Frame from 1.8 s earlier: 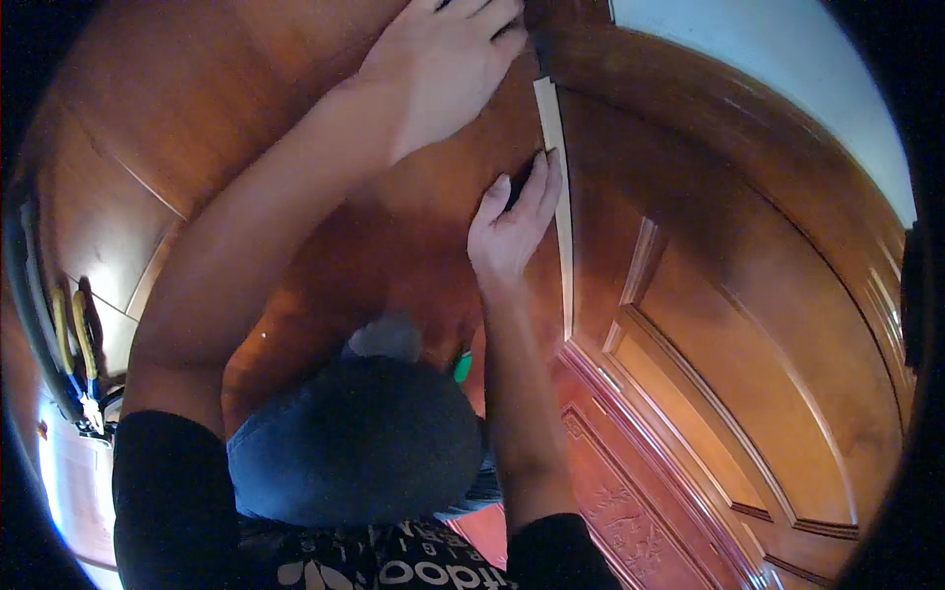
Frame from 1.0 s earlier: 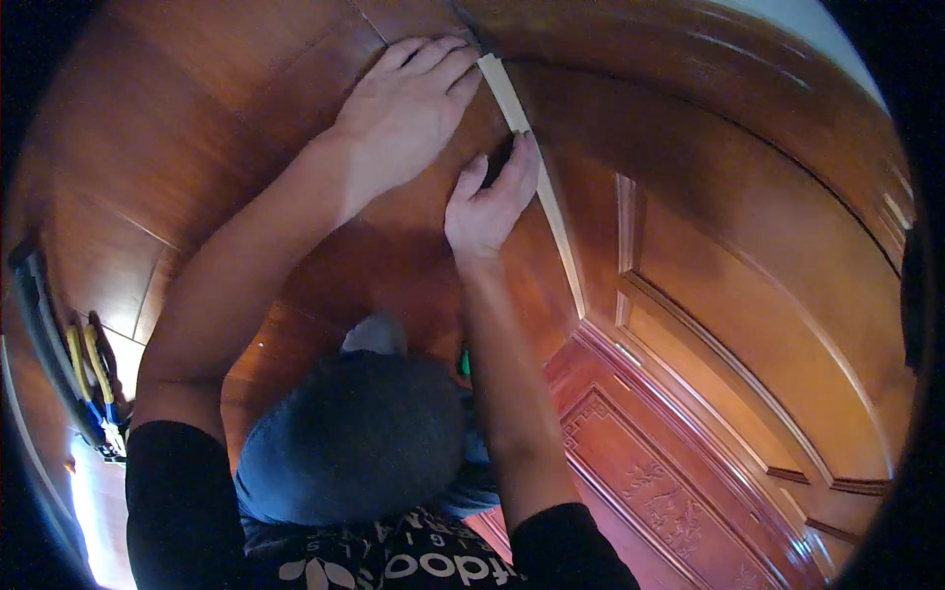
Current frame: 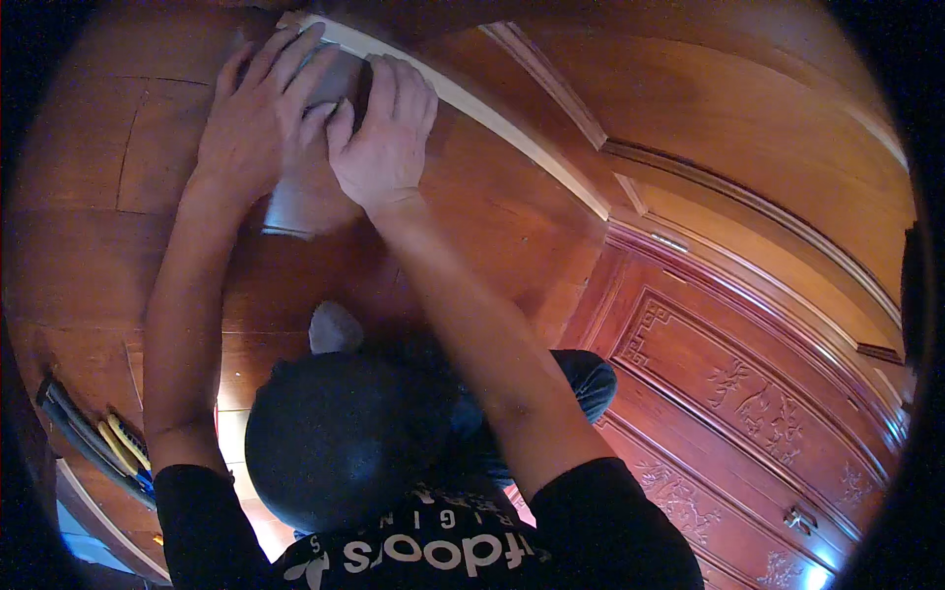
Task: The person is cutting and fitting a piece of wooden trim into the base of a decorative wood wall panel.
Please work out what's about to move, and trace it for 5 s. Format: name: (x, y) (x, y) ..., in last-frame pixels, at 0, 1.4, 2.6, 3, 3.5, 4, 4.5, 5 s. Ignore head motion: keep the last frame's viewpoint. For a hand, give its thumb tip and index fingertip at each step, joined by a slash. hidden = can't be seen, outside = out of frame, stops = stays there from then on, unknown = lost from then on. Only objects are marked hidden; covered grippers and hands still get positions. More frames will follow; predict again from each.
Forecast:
light wooden trim strip: (480, 115) (498, 129) (507, 131) (504, 129) (505, 126) (488, 116) (494, 119) (485, 148)
left hand: (313, 102)/(323, 47) (272, 71)/(280, 16) (271, 65)/(284, 13) (263, 65)/(280, 17) (273, 67)/(291, 19) (229, 28)/(224, 9) outside/(221, 21) (217, 62)/(198, 75)
right hand: (341, 110)/(380, 59) (507, 173)/(532, 156) (504, 169)/(524, 150) (511, 172)/(537, 155) (515, 171)/(535, 153) (518, 172)/(537, 153) (521, 171)/(542, 152) (509, 167)/(533, 150)

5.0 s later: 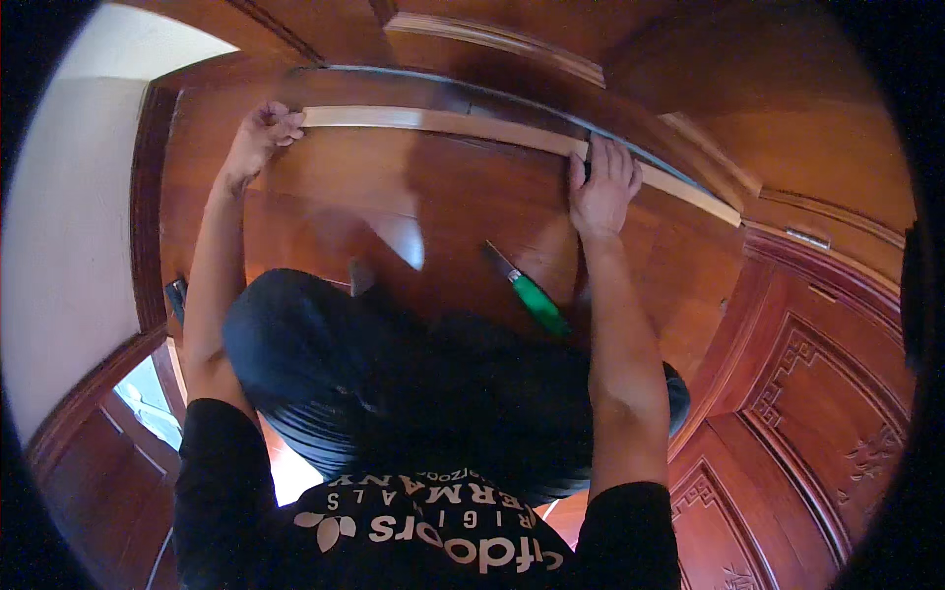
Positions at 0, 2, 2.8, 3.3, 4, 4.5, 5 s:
light wooden trim strip: (532, 137) (489, 157) (570, 142) (556, 125) (576, 123) (584, 127) (549, 115)
left hand: (295, 112)/(289, 121) (375, 145)/(379, 129) (326, 109)/(326, 84) (298, 105)/(292, 82) (332, 109)/(336, 80) (337, 108)/(337, 73) (354, 124)/(359, 103)
right hand: (577, 156)/(596, 133) (570, 184)/(566, 165) (612, 176)/(625, 158) (592, 161)/(612, 147) (603, 163)/(638, 151) (660, 175)/(696, 182) (675, 181)/(684, 182)

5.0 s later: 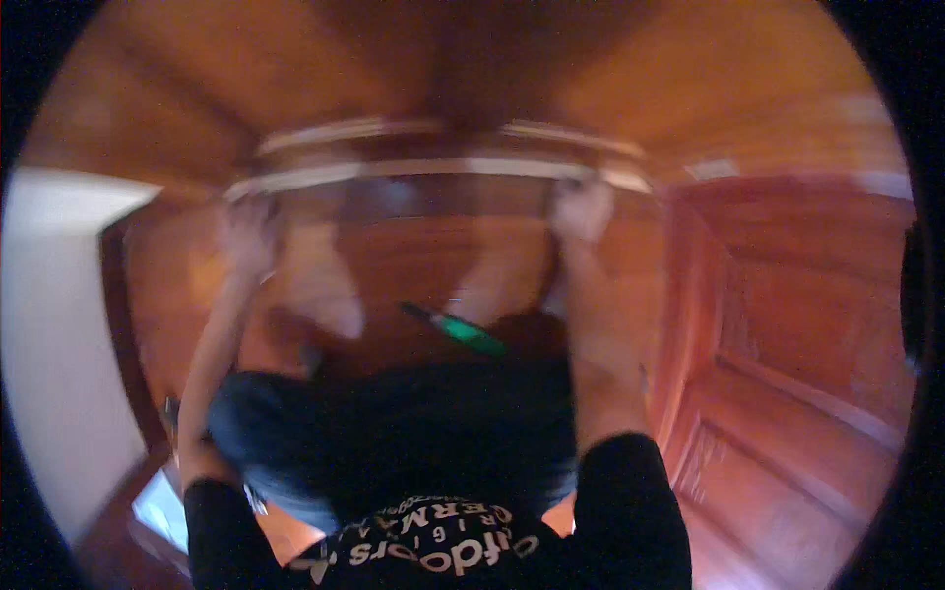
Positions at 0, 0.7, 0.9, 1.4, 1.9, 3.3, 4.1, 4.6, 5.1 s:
light wooden trim strip: (440, 165) (424, 164) (441, 166) (426, 163) (438, 163) (390, 173) (363, 174) (362, 227) (362, 227)
green-handled knife: (455, 327) (455, 327) (455, 327) (455, 327) (455, 327) (455, 327) (455, 327) (455, 321) (468, 307)
left hand: (282, 224)/(282, 203) (271, 215)/(260, 190) (267, 212)/(255, 186) (260, 208)/(245, 184) (257, 209)/(245, 184) (269, 208)/(253, 177) (282, 213)/(278, 192) (296, 319)/(289, 300) (338, 453)/(326, 433)
right hand: (579, 181)/(589, 178) (509, 203)/(503, 185) (512, 197)/(512, 174) (515, 197)/(514, 170) (511, 199)/(510, 175) (523, 191)/(524, 164) (517, 193)/(529, 162) (476, 321)/(483, 279) (482, 304)/(500, 275)

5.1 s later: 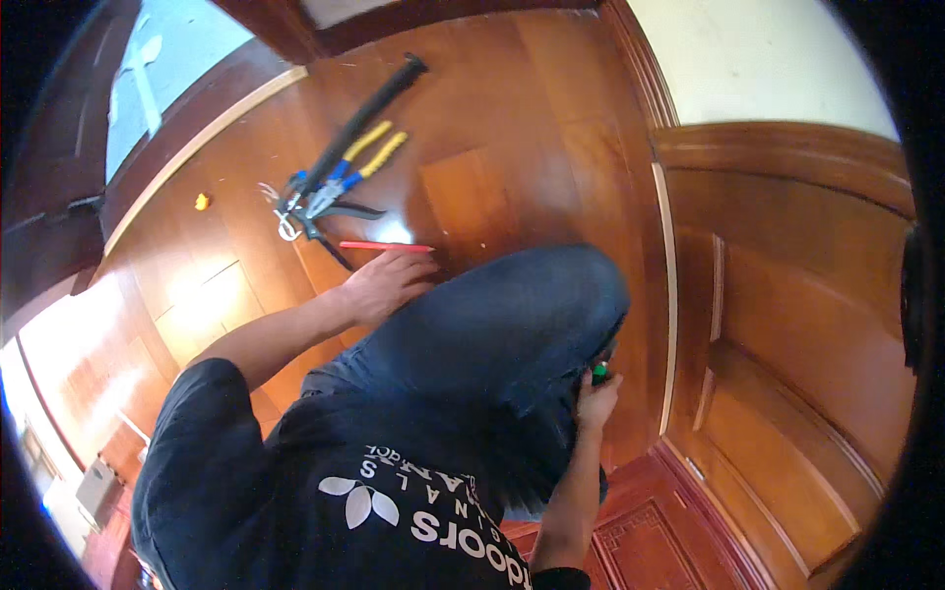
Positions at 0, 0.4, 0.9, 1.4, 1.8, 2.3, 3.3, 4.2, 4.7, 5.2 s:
green-handled knife: (600, 370) (639, 361) (707, 339) (527, 104) (490, 192) (461, 261) hidden hidden (441, 285) (441, 285)
second light wooden trim strip: (174, 162) (174, 162) (174, 162) (174, 162) (174, 162) (174, 162) (177, 179) (156, 188) (138, 237) (123, 301)
left hand: (410, 305)/(429, 285) (298, 367)/(314, 346) (307, 354)/(320, 337) (260, 325)/(263, 302) (249, 416)/(244, 401) (234, 427)/(223, 419) (135, 241)/(122, 229) (87, 298)/(92, 279) unknown
right hand: (586, 370)/(606, 372) (629, 356)/(649, 354) (727, 284)/(752, 246) (577, 81)/(594, 56) (463, 239)/(481, 217) (493, 269)/(519, 254) (209, 153)/(195, 135) (146, 171)/(145, 170) (72, 233)/(75, 212) (142, 89)/(147, 79)

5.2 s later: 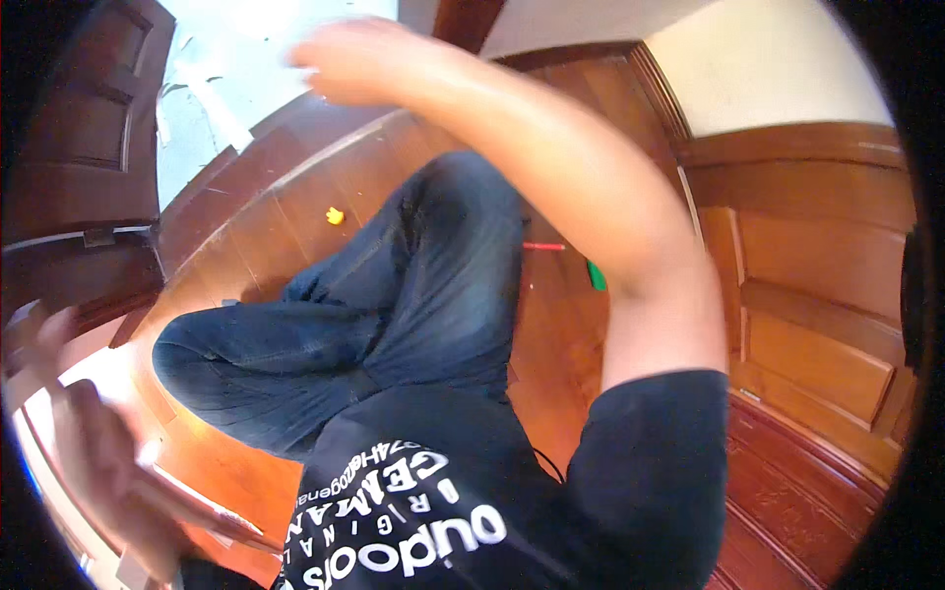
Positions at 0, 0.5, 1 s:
second light wooden trim strip: (268, 317) (287, 405) (262, 433)
yellow and blue pliers: (538, 175) (570, 183) (608, 193)
right hand: (319, 87)/(312, 80) (536, 189)/(532, 167) (612, 206)/(603, 184)

